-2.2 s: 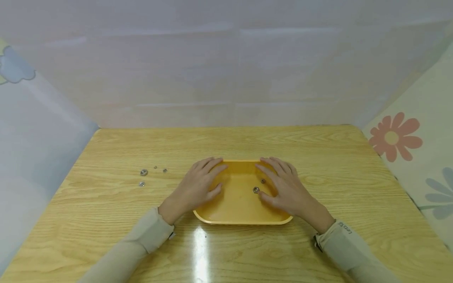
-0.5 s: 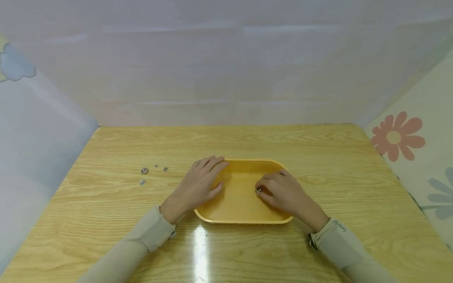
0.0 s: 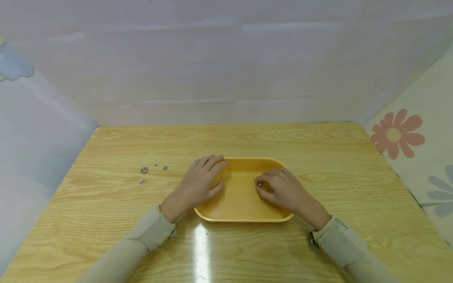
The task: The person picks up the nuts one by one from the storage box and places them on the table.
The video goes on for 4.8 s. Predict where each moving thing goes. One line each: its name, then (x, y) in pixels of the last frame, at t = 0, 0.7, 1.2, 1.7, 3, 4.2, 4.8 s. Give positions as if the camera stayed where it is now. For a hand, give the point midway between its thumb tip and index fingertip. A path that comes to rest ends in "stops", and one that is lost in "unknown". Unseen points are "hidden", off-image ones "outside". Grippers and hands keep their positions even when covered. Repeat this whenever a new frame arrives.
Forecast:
large metal nut: (260, 185) (260, 184) (272, 175) (284, 171) (308, 171) (309, 176) hidden
right hand: (261, 187) (262, 185) (275, 178) (286, 174) (311, 174) (313, 178) (307, 173)

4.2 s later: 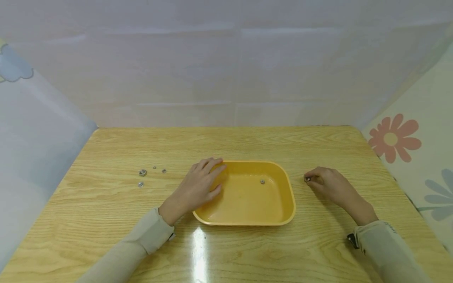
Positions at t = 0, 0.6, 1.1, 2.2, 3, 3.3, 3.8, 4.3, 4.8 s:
right hand: (312, 181) (306, 176) (303, 171) (274, 178) (264, 183) (264, 183) (266, 184) (266, 187) (267, 188)

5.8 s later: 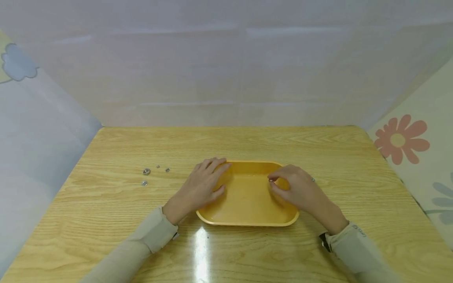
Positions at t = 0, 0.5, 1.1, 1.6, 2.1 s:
small metal nut: (271, 180) (285, 176) (305, 177) (318, 179) hidden
right hand: (275, 183) (288, 179) (309, 180) (322, 183) unknown

